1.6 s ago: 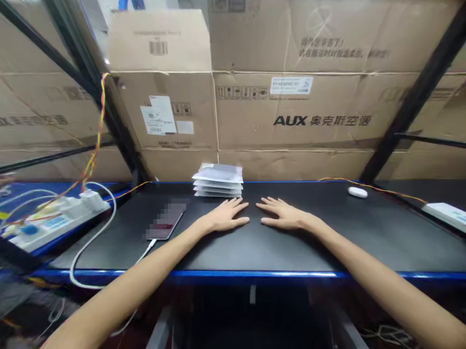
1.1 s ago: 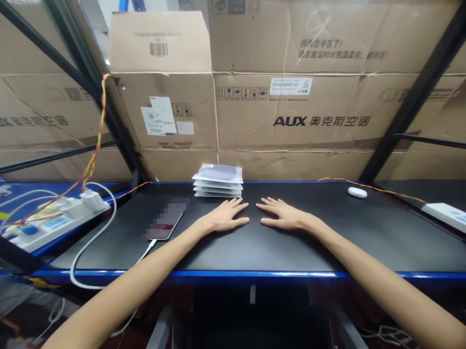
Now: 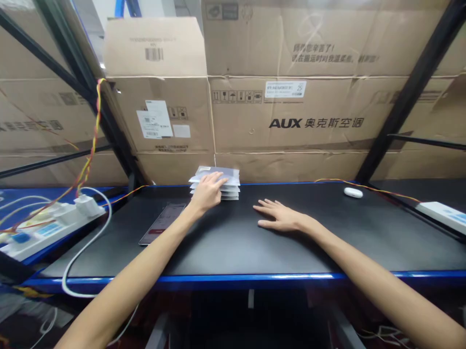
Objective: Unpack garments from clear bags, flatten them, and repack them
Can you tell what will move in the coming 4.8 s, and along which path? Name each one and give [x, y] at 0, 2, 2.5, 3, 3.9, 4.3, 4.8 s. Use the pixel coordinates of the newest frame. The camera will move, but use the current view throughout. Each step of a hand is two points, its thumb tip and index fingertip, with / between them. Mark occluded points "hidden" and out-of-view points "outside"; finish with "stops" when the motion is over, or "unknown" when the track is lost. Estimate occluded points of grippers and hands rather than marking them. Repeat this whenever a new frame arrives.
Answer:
clear plastic bag with white label: [218, 175] [261, 202] [261, 203] [253, 204] [256, 203] stops
left hand: [218, 189]/[228, 180] [235, 218]/[236, 219] [232, 215]/[233, 220] [219, 210]/[225, 214] [252, 217]/[257, 204] [254, 214]/[259, 211] [252, 242]/[262, 239]
right hand: [260, 225]/[255, 207] [248, 226]/[241, 222] [251, 219]/[252, 223] [281, 218]/[281, 221] [278, 219]/[279, 223] [283, 218]/[285, 225] [287, 214]/[292, 220]

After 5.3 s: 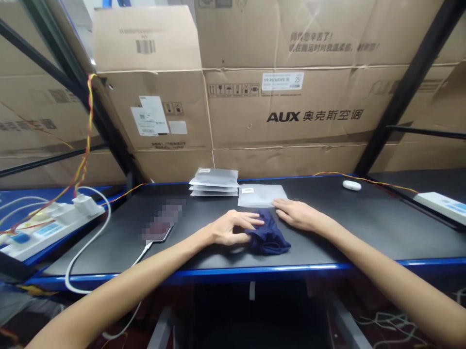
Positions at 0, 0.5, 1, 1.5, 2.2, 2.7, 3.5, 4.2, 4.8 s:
clear plastic bag with white label: [262, 196] [261, 186] stops
navy blue underwear: [268, 234] [260, 214] [259, 207] [252, 211] [259, 216] [256, 213] [251, 216] [254, 226] [253, 228]
left hand: [251, 241]/[262, 237] [248, 224]/[258, 204] [253, 222]/[253, 215] [239, 197]/[239, 194] [256, 229]/[252, 217] [217, 203]/[221, 199] [226, 211]/[225, 204] [214, 249]/[217, 247] [230, 211]/[236, 205]
right hand: [278, 213]/[271, 204] [275, 196]/[270, 191] [278, 201]/[272, 204] [265, 220]/[262, 205] [272, 219]/[265, 205] [280, 222]/[272, 208] [284, 216]/[283, 215] [307, 238]/[295, 242] [288, 214]/[279, 208]

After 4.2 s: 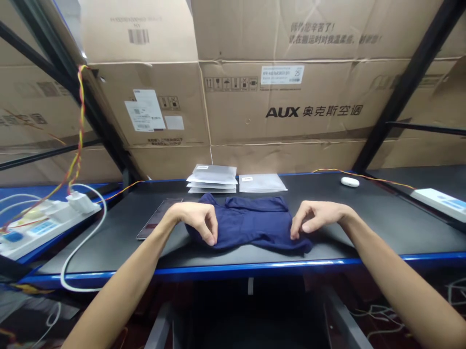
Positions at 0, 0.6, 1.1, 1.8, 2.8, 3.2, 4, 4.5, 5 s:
clear plastic bag with white label: [214, 173] [214, 173] [214, 173] [214, 173] [216, 173] [218, 172] [252, 202] [252, 202] [247, 201]
left hand: [212, 246]/[215, 244] [228, 208]/[234, 202] [230, 193]/[231, 189] [240, 221]/[245, 201] [211, 185]/[218, 174] [210, 179]/[214, 172] [223, 217]/[244, 197] [221, 210]/[226, 210] [221, 212]/[226, 212]
right hand: [305, 235]/[293, 238] [286, 211]/[278, 205] [282, 189]/[280, 191] [264, 216]/[256, 204] [264, 222]/[255, 206] [264, 221]/[255, 206] [278, 204]/[272, 206] [280, 203]/[273, 204] [246, 217]/[241, 216]

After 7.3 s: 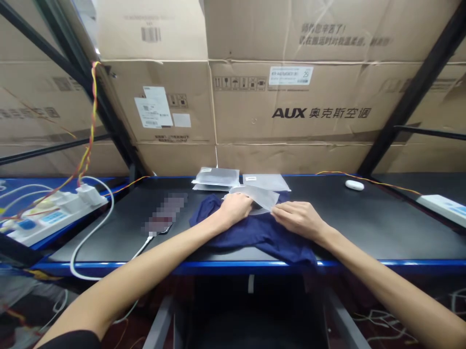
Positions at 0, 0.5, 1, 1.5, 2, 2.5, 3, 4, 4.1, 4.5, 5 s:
clear plastic bag with white label: [256, 197] [254, 196] [254, 195] [258, 187] [262, 180] stops
black underwear: hidden [251, 218] [252, 229] [250, 228] [250, 227] [263, 208] [264, 208] [283, 216] [282, 216] [267, 207] [262, 213]
left hand: [250, 205]/[252, 204] [231, 214]/[248, 216] [226, 225]/[253, 227] [225, 226]/[250, 228] [228, 226]/[255, 216] [248, 208]/[252, 200] [244, 222]/[258, 206] [285, 214]/[280, 216] [278, 210]/[274, 215] [249, 194]/[245, 197] [230, 207]/[237, 199]
right hand: [275, 213]/[274, 214] [282, 208]/[283, 211] [281, 207]/[267, 205] [284, 193]/[275, 193] [283, 186]/[275, 185] [286, 196]/[277, 192] [290, 217]/[280, 206] [293, 203]/[284, 199] [290, 207]/[283, 200] [289, 216]/[282, 201] [290, 215]/[283, 202]

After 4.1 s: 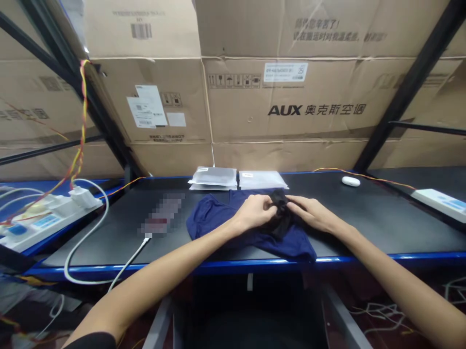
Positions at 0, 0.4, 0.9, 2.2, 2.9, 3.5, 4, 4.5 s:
black underwear: [280, 214] [264, 206] [259, 211] [247, 211] [252, 212] [251, 220] [251, 218] [252, 216]
left hand: [276, 208]/[272, 214] [246, 193]/[242, 196] [227, 207]/[235, 198] [215, 201]/[222, 196] [211, 207]/[212, 207] [220, 216]/[221, 220] [238, 186]/[238, 187] [239, 185]/[238, 183]
right hand: [288, 206]/[281, 198] [287, 214]/[280, 200] [287, 214]/[280, 200] [288, 209]/[282, 201] [300, 205]/[300, 206] [295, 220]/[291, 222] [286, 194]/[282, 196] [282, 191]/[283, 187]

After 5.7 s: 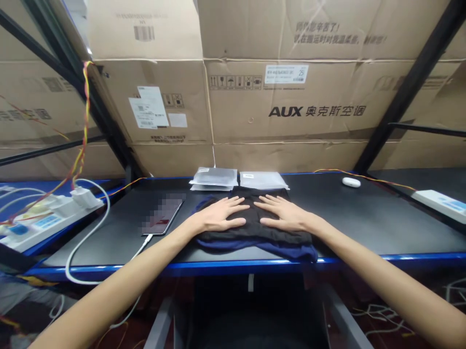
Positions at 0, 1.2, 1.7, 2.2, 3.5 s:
clear bag with dark garment: [216, 175] [254, 195] [251, 198] [248, 198] [245, 195]
left hand: [243, 223]/[250, 208] [245, 204]/[255, 195] [214, 209]/[235, 201] [223, 208]/[228, 208] unknown
right hand: [261, 223]/[255, 204] [273, 208]/[268, 207] [280, 201]/[272, 204] [260, 203]/[253, 204] [268, 208]/[266, 210]

